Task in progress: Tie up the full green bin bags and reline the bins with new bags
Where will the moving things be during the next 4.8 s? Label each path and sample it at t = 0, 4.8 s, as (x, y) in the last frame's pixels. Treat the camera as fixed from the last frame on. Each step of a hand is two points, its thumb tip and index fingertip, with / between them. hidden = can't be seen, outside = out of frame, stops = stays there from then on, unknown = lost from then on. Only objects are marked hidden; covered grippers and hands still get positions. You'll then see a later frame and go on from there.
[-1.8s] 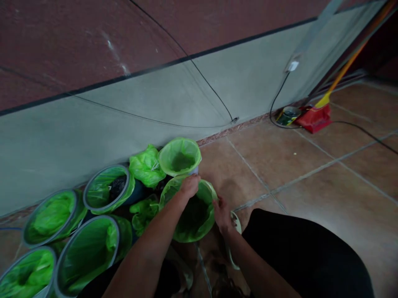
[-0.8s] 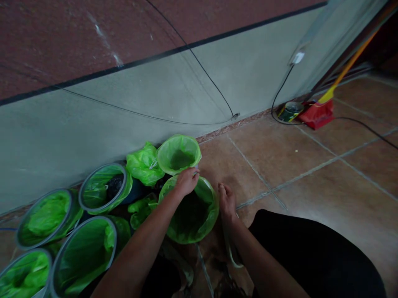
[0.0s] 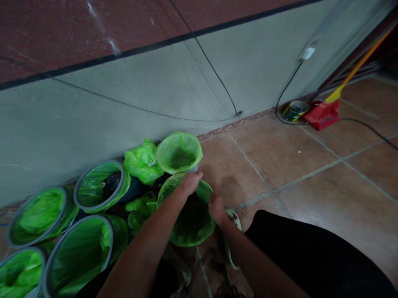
dark brown waste bin: (187, 214) (181, 158)
empty green bin bag: (187, 210) (177, 149)
blue waste bin: (111, 187) (103, 195)
left hand: (198, 180)/(200, 181) (87, 209)/(86, 210)
right hand: (210, 196)/(205, 191) (120, 190)/(119, 192)

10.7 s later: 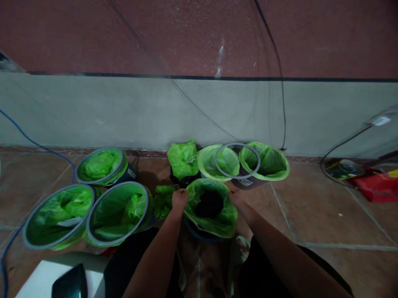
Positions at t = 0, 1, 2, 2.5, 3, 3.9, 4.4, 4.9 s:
green drawstring bag with black rubbish: (210, 207) (208, 201) (207, 208) (205, 207) (223, 215) (219, 209) (212, 204) (211, 207)
left hand: (186, 192)/(187, 191) (166, 190)/(167, 188) (204, 213)/(203, 218) (199, 227)/(201, 233) (204, 213)/(202, 215) (217, 197)/(218, 201) (201, 189)/(202, 194) (209, 190)/(210, 195)
right hand: (228, 191)/(226, 191) (244, 209)/(244, 211) (213, 194)/(210, 188) (216, 187)/(211, 185) (229, 172)/(225, 169) (213, 181)/(212, 190) (236, 213)/(236, 208) (224, 211)/(228, 221)

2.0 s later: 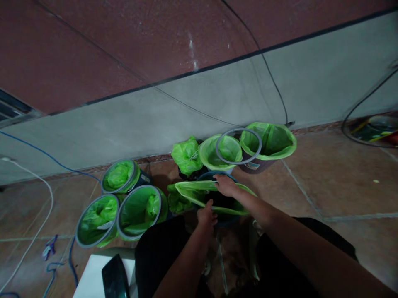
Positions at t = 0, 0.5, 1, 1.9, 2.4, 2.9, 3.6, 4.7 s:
left hand: (210, 202)/(212, 207) (207, 215)/(208, 220) (198, 200)/(198, 203) (217, 185)/(220, 189) (202, 181)/(204, 185) (209, 180)/(212, 185) (224, 198)/(229, 199) (216, 194)/(221, 194)
right hand: (216, 184)/(213, 178) (216, 176)/(211, 175) (220, 161)/(217, 158) (209, 172)/(209, 179) (238, 197)/(238, 192) (222, 197)/(227, 205) (213, 178)/(219, 188) (217, 189)/(212, 188)

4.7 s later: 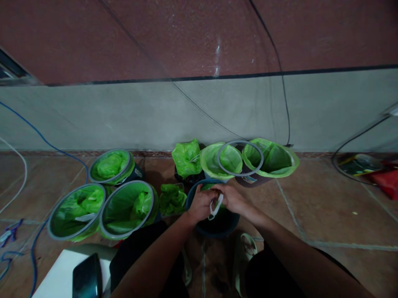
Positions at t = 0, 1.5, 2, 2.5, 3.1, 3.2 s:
left hand: (215, 203)/(219, 204) (209, 193)/(209, 196) (206, 189)/(205, 197) (216, 196)/(214, 193) (213, 191)/(215, 194) (213, 192)/(215, 194)
right hand: (217, 198)/(211, 196) (216, 184)/(223, 192) (220, 184)/(226, 192) (213, 193)/(215, 198) (218, 193)/(207, 181) (217, 196)/(206, 188)

